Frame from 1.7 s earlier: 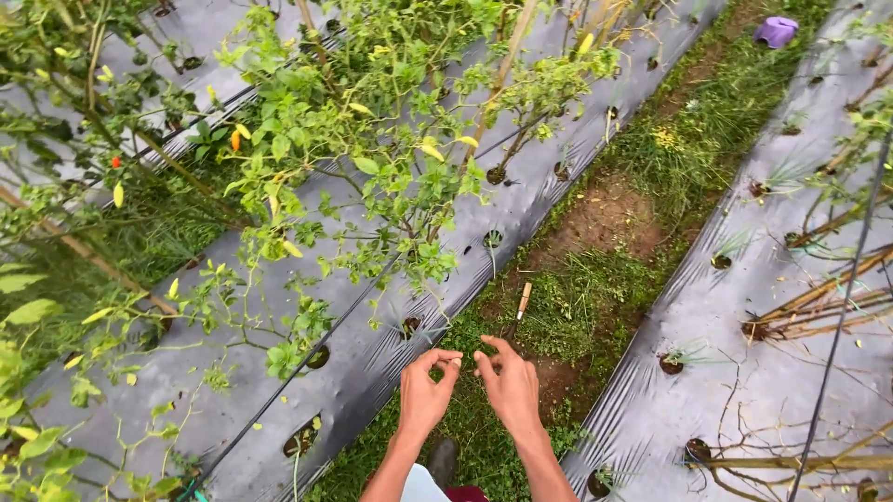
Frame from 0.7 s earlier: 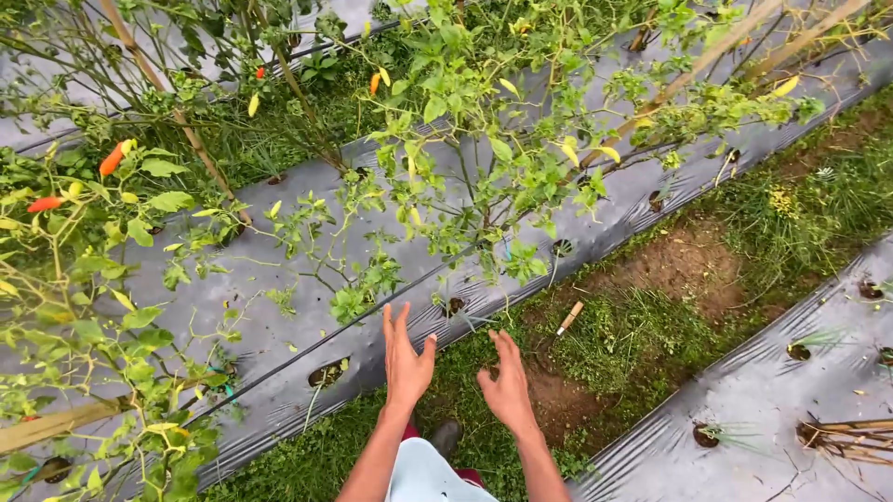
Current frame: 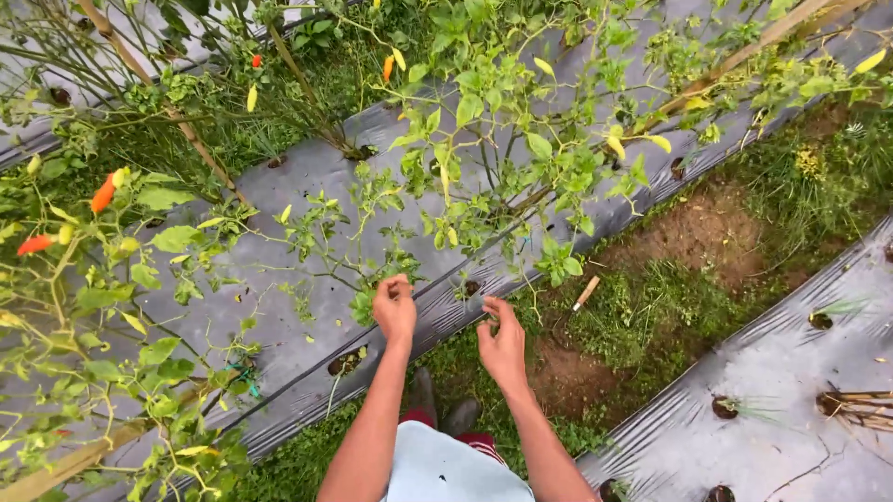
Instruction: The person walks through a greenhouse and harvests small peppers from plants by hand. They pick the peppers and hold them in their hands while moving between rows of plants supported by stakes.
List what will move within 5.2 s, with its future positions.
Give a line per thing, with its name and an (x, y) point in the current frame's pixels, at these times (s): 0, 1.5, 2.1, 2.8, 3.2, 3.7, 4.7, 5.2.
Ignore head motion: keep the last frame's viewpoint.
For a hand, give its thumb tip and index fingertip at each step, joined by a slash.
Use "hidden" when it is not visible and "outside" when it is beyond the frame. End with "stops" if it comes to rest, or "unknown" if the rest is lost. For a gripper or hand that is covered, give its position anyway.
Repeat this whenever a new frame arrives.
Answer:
left hand: (402, 284)/(407, 280) (500, 313)/(500, 306) (518, 293)/(519, 298) (509, 292)/(515, 295) (512, 291)/(516, 295) (528, 315)/(529, 314) (689, 389)/(694, 395) (763, 405)/(761, 418)
right hand: (485, 328)/(485, 301) (539, 298)/(547, 302) (536, 295)/(532, 287) (526, 295)/(526, 292) (546, 293)/(539, 292) (602, 338)/(603, 341) (762, 446)/(763, 440) (822, 474)/(819, 467)

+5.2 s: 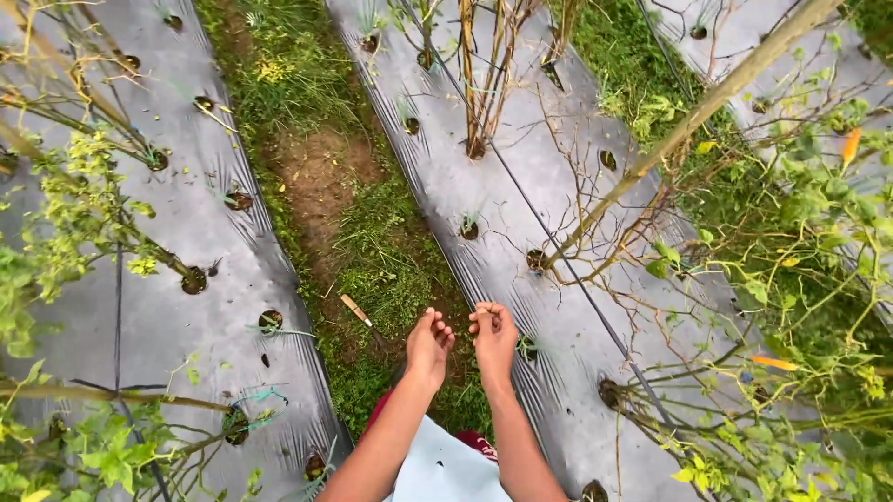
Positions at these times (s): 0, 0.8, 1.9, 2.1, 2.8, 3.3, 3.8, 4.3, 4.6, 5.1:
left hand: (430, 310)/(440, 317) (357, 347)/(364, 360) (231, 291)/(238, 299) (210, 287)/(218, 293) (159, 223)/(161, 235) (146, 215)/(168, 218) (145, 219)/(161, 228) (155, 235)/(145, 257) (166, 237)/(155, 258) (146, 233)/(156, 242)
right hand: (479, 313)/(475, 308) (413, 319)/(409, 317) (276, 233)/(272, 234) (238, 224)/(234, 226) (146, 207)/(160, 208) (155, 204)/(157, 212) (167, 197)/(153, 209) (169, 211)/(167, 220) (157, 203)/(156, 212) (169, 202)/(166, 211)

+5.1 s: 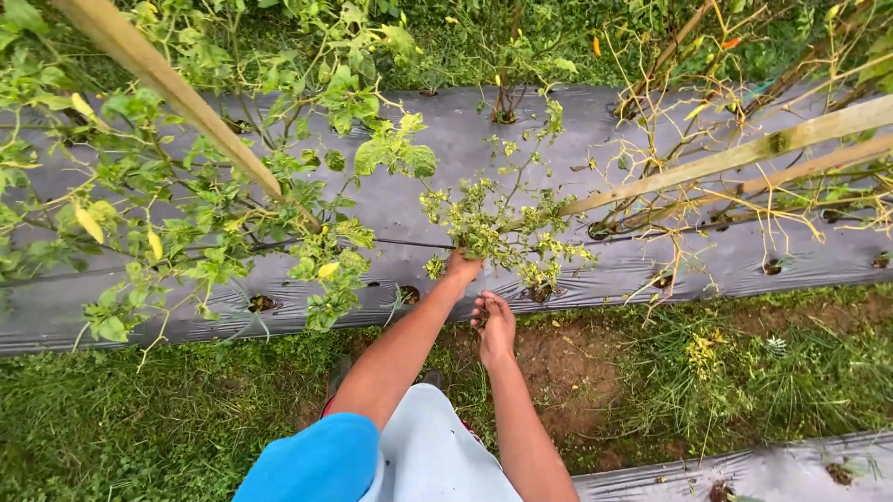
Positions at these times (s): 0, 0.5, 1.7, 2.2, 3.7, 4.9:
bunch of small shriveled peppers: (483, 315) (472, 327) (513, 384) (525, 386) (525, 383) (535, 382)
left hand: (477, 258)/(473, 257) (467, 310)/(474, 307) (514, 376)/(523, 373) (518, 375)/(526, 372) (518, 378)/(525, 376) (525, 381)/(534, 377)
right hand: (490, 300)/(482, 293) (477, 309)/(470, 318) (530, 365)/(528, 360) (541, 375)/(540, 369) (542, 372)/(538, 364) (551, 373)/(547, 364)

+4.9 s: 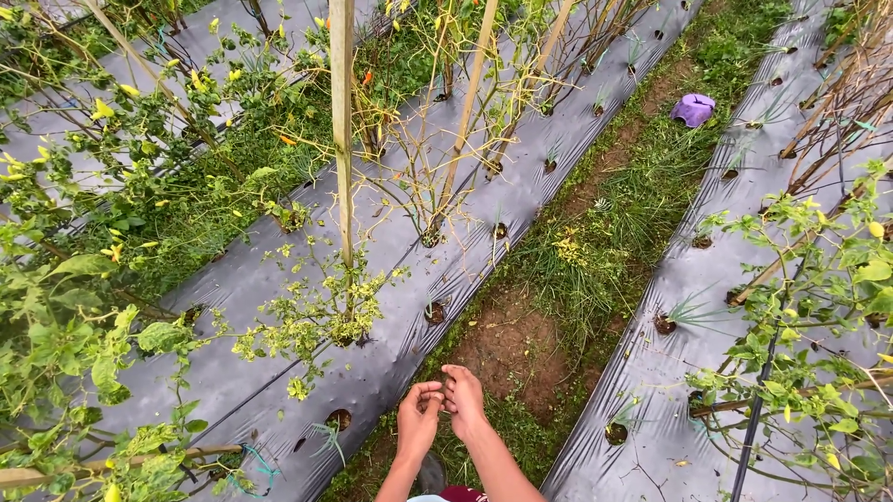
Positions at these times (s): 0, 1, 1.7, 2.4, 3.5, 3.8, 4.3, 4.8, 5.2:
bunch of small shriveled peppers: (446, 389) (431, 388) (303, 489) outside outside outside outside hidden hidden
left hand: (438, 396)/(442, 387) (423, 392)/(426, 383) (289, 496)/(293, 488) outside outside outside outside unknown
right hand: (451, 371)/(442, 368) (433, 368)/(425, 366) (307, 463)/(298, 466) outside outside outside outside unknown

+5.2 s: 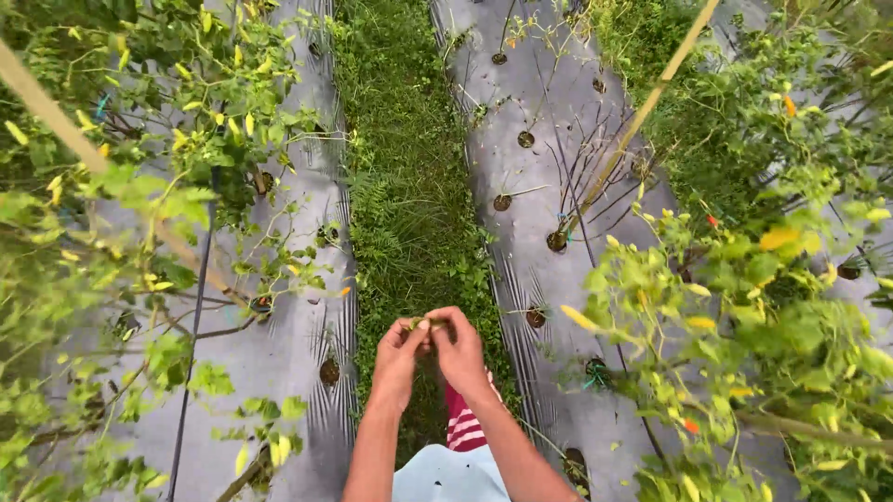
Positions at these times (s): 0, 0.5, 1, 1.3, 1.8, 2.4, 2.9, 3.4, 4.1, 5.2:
bunch of small shriveled peppers: (423, 326) (443, 156) (512, 104) hidden hidden hidden hidden hidden hidden hidden
left hand: (427, 325)/(427, 328) (448, 166)/(438, 169) (514, 114)/(514, 115) (501, 55)/(501, 58) (445, 17)/(449, 20) (446, 37)/(447, 38) (493, 34)/(495, 36) (516, 67)/(515, 76) (525, 61)/(519, 60) (521, 74)/(521, 76)
right hand: (434, 323)/(426, 316) (445, 160)/(445, 148) (516, 95)/(516, 93) (513, 39)/(511, 46) (497, 15)/(500, 23) (526, 52)/(525, 75) (520, 71)/(511, 69) (516, 71)/(502, 81) (514, 69)/(500, 77) (519, 57)/(506, 61)

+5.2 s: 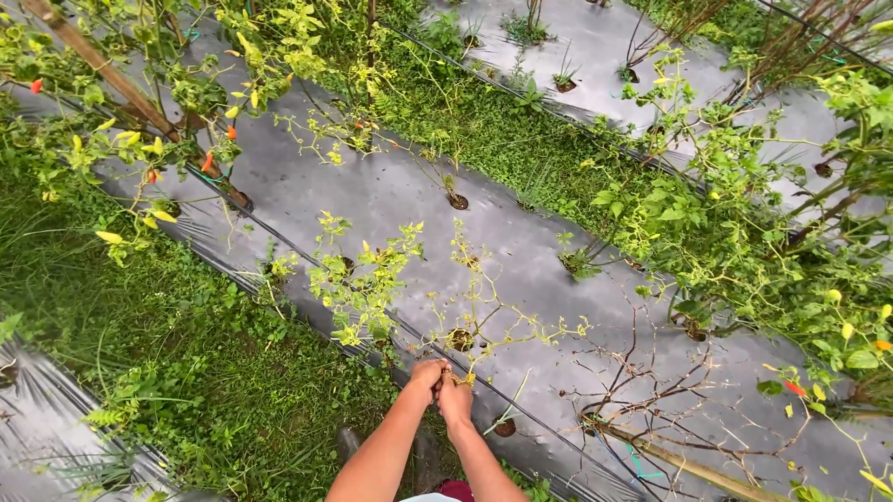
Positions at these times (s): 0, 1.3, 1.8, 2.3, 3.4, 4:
left hand: (448, 361)/(452, 365) (438, 357)/(442, 359) (434, 355)/(437, 353) (425, 288)/(421, 280) (498, 305)/(500, 299) (483, 341)/(490, 334)
right hand: (447, 376)/(437, 394) (440, 374)/(430, 394) (437, 387)/(431, 400) (462, 418)/(448, 427) (596, 350)/(584, 344) (512, 319)/(501, 326)

